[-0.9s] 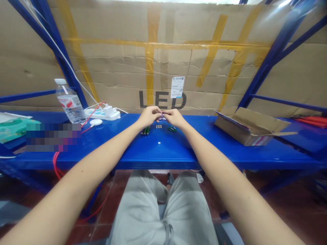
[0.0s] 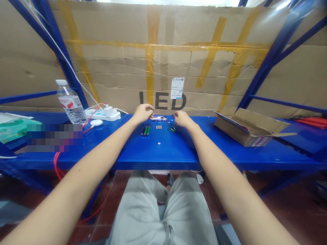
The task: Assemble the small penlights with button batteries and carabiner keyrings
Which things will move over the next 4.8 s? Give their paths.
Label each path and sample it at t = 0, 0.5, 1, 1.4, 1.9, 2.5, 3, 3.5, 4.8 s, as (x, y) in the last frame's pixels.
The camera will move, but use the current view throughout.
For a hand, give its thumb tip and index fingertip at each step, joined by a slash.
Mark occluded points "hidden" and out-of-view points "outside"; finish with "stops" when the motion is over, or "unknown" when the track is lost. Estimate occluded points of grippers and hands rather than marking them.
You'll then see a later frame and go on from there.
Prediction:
purple penlight: (152, 110) (140, 117) (143, 125) (144, 127) (144, 128) stops
purple carabiner keyring: (174, 116) (176, 121) (178, 126) (178, 127) (178, 127) stops
left hand: (155, 112)/(155, 111) (140, 120)/(141, 119) (142, 126)/(144, 125) (143, 126)/(145, 126) (143, 126)/(145, 126) (139, 123)/(140, 123) (140, 123)/(140, 123) (140, 123)/(140, 123) (152, 123)/(151, 122)
right hand: (173, 117)/(172, 119) (179, 126)/(180, 126) (179, 127)/(181, 126) (179, 127)/(181, 126) (179, 127)/(181, 126) (180, 127)/(177, 127) (177, 128)/(176, 127) (177, 128)/(176, 128) (177, 121)/(176, 121)

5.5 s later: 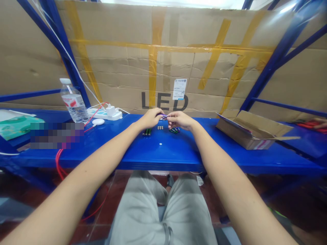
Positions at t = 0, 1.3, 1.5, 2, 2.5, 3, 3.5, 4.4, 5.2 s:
left hand: (163, 115)/(164, 117) (165, 113)/(162, 119) (163, 115)/(162, 116) (154, 122)/(157, 124) (156, 123)/(159, 126) (153, 123)/(156, 123) (153, 122)/(159, 123) (153, 124)/(161, 125) (153, 124)/(161, 126)

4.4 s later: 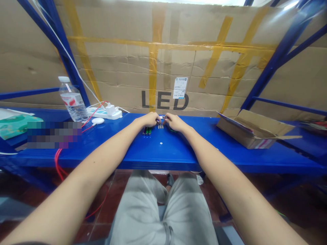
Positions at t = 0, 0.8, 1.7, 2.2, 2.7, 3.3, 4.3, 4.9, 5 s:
purple penlight: (161, 118) (161, 119) (161, 118) (168, 116) (168, 116) (168, 116) (165, 116) stops
right hand: (166, 119)/(165, 121) (165, 120)/(164, 122) (165, 119)/(165, 121) (170, 115)/(171, 119) (169, 117)/(170, 120) (169, 118)/(171, 122) (165, 119)/(169, 122) (159, 122)/(162, 126) (159, 122)/(163, 125)

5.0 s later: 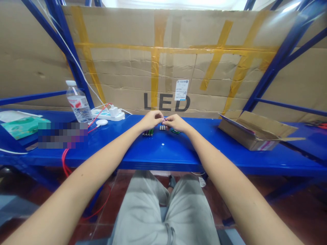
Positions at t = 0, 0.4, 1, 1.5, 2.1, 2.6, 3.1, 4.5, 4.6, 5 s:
purple penlight: (165, 119) (163, 115) (163, 115) (151, 111) (142, 123) (145, 128) stops
purple carabiner keyring: hidden (169, 119) (168, 121) (171, 120) (184, 127) (182, 128) (182, 128) hidden (182, 128) (182, 128)
left hand: (164, 120)/(163, 120) (162, 115)/(162, 114) (163, 116)/(164, 115) (152, 113)/(153, 111) (142, 125)/(143, 124) (144, 127)/(146, 126) (145, 127)/(146, 128) (144, 131)/(144, 129) stops
right hand: (161, 123)/(165, 127) (163, 115)/(168, 112) (164, 114)/(166, 115) (168, 117)/(168, 116) (185, 126)/(187, 123) stops

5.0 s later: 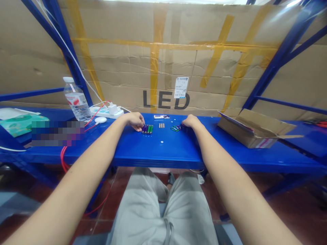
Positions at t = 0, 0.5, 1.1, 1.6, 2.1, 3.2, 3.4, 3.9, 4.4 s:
left hand: (143, 128)/(145, 126) (143, 128)/(145, 126) (144, 128)/(147, 126) (142, 128)/(147, 125) (142, 128)/(148, 125) (141, 124)/(144, 123) (142, 124)/(144, 123) (141, 120)/(143, 120) (159, 119)/(160, 120)

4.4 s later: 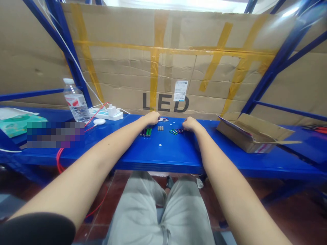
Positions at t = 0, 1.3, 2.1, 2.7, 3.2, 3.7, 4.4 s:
left hand: (158, 122)/(159, 122) (166, 118)/(165, 120) (163, 119)/(165, 120) (163, 121)/(164, 122) (161, 118)/(160, 119) (159, 123)/(162, 126) (156, 123)/(159, 126)
right hand: (184, 127)/(183, 129) (166, 117)/(169, 120) (167, 118)/(167, 121) (168, 116)/(165, 118) (173, 112)/(171, 114) (175, 114)/(172, 115) (174, 116)/(172, 117)

